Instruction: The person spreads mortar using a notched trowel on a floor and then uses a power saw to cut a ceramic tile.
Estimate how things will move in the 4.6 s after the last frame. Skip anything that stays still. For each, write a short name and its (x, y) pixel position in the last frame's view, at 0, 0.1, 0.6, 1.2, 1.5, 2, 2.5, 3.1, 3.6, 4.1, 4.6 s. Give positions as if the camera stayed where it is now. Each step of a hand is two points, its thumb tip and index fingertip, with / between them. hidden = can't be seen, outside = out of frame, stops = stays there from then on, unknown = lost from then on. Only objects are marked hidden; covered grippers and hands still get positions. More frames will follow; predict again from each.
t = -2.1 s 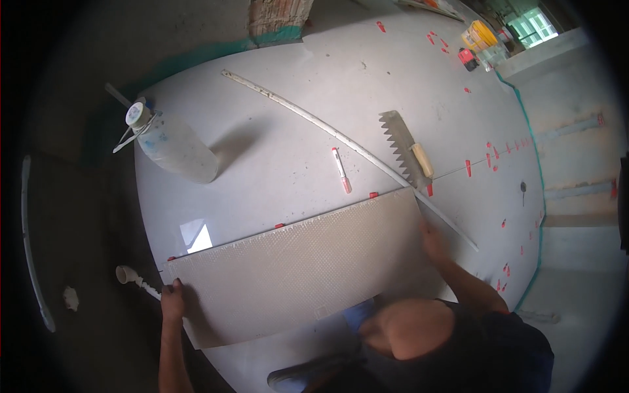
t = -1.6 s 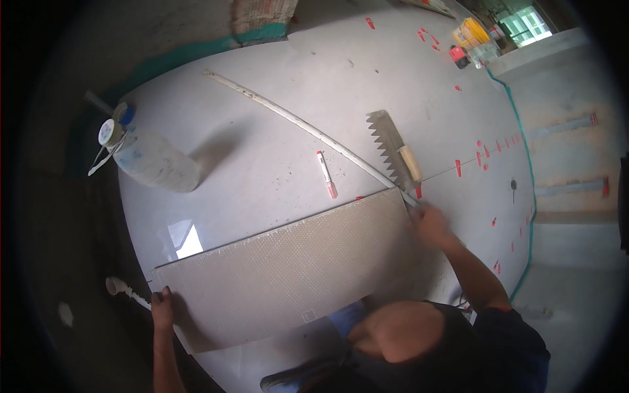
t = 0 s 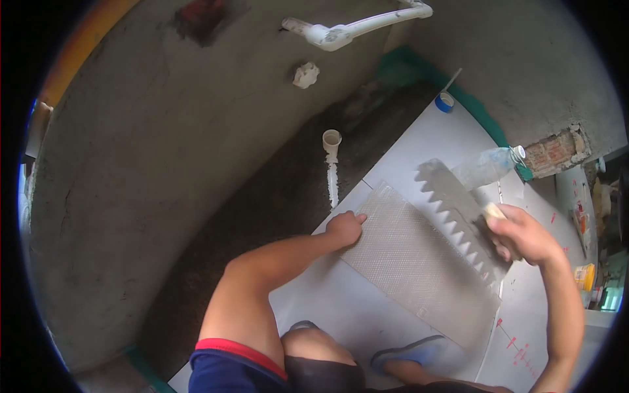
rectangular ceramic tile with textured beige back: (418, 265) (417, 266) (413, 269) (396, 272) stops
notched steel trowel with wooden handle: (467, 218) (438, 208) (387, 171) (391, 162) (378, 152) (379, 162) (373, 164) (386, 140) (377, 154) (377, 153) (388, 129)
left hand: (363, 217)/(352, 224) (364, 217)/(352, 224) (380, 228)/(365, 236) (299, 269)/(295, 276) (296, 283)/(291, 289) stops
right hand: (493, 228)/(494, 231) (464, 200)/(467, 209) (382, 170)/(398, 174) (395, 136)/(394, 132) (378, 135)/(381, 130) (375, 140)/(378, 136) (366, 142)/(367, 142) (377, 124)/(375, 121) (368, 137)/(368, 136) (370, 138)/(371, 133) (390, 115)/(391, 109)

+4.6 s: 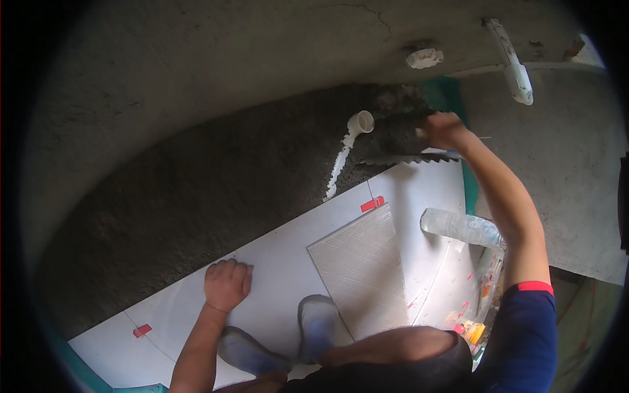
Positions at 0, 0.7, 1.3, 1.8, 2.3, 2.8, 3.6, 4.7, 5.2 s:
notched steel trowel with wooden handle: (415, 147) (369, 145) (356, 156) (361, 155) (329, 198) (215, 231) (268, 199) (264, 234) (173, 284)
left hand: (248, 268)/(242, 274) (249, 266)/(242, 273) (251, 265)/(243, 271) (254, 264)/(246, 269) (253, 263)/(246, 267) (121, 320)/(115, 322) (117, 328)/(111, 335) stops
right hand: (430, 139)/(432, 134) (351, 166)/(352, 168) (332, 176)/(336, 178) (332, 170)/(338, 173) (317, 205)/(319, 206) (245, 245)/(252, 214) (249, 195)/(278, 177) (240, 225)/(271, 202) (155, 277)/(173, 265)

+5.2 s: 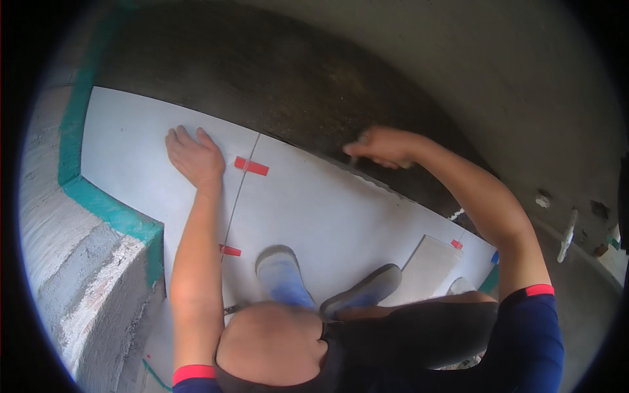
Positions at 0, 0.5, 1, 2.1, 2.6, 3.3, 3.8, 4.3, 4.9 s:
notched steel trowel with wooden handle: (360, 169) (444, 203) (443, 210) (468, 219) (443, 200) (476, 209) (480, 196) (439, 151) (393, 105)
left hand: (202, 128)/(182, 124) (197, 129)/(177, 126) (195, 129)/(176, 125) (192, 130)/(174, 125) (197, 129)/(179, 124) (196, 130)/(178, 125) (200, 130)/(181, 124) (158, 136)/(139, 136) (132, 130)/(116, 140)
right hand: (351, 149)/(378, 160) (447, 191)/(458, 198) (445, 199)/(455, 203) (469, 212)/(475, 210) (447, 194)/(455, 196) (473, 188)/(480, 199) (476, 176)/(482, 184) (438, 135)/(449, 144) (369, 79)/(392, 89)

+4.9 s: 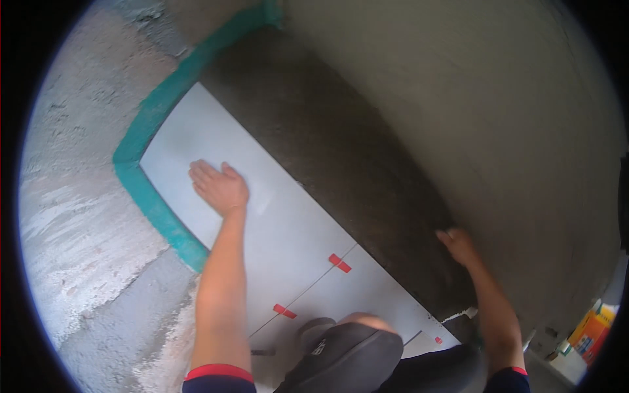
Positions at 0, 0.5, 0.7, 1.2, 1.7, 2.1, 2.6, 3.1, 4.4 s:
notched steel trowel with wooden handle: (441, 251) (306, 158) (381, 234) (310, 174) (272, 129) (320, 188) (303, 151) (382, 254) (305, 56)
right hand: (436, 229)/(444, 237) (318, 150)/(339, 167) (375, 213)/(390, 223) (313, 162)/(336, 175) (269, 109)/(292, 126) (322, 176)/(346, 193) (298, 130)/(327, 148) (384, 240)/(404, 250) (284, 73)/(293, 64)

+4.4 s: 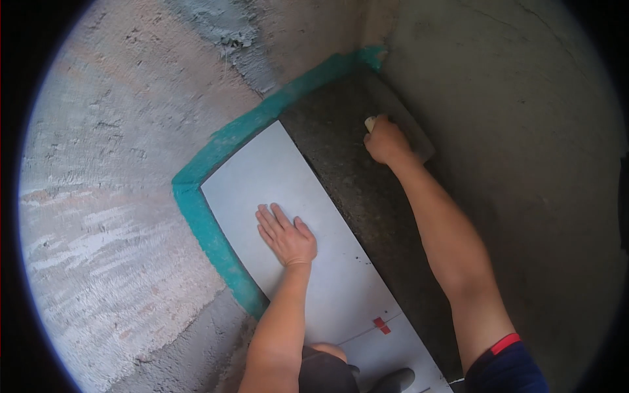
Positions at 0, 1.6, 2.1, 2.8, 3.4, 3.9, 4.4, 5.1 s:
notched steel trowel with wooden handle: (395, 123) (381, 120) (358, 146) (360, 164) (402, 181) (433, 175) (458, 208) (468, 245)
right hand: (373, 137)/(381, 128) (362, 133)/(369, 126) (327, 157)/(333, 161) (343, 184)/(344, 184) (392, 225)/(400, 208) (411, 209)/(419, 194) (441, 241)/(451, 223) (454, 263)/(465, 241)

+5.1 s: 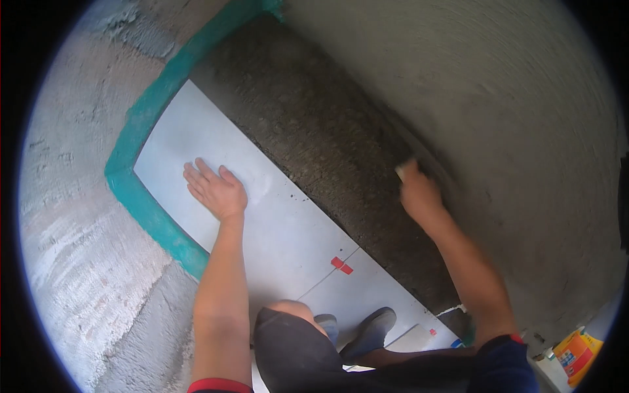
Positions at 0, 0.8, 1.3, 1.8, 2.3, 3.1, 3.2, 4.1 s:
notched steel trowel with wooden handle: (421, 165) (404, 202) (406, 231) (386, 222) (379, 227) (247, 86) (253, 84) (278, 77)
right hand: (409, 186)/(417, 162) (389, 235)/(393, 213) (390, 259)/(395, 240) (383, 263)/(391, 246) (394, 258)/(394, 243) (248, 110)/(255, 109) (238, 106)/(246, 106) (259, 95)/(266, 99)

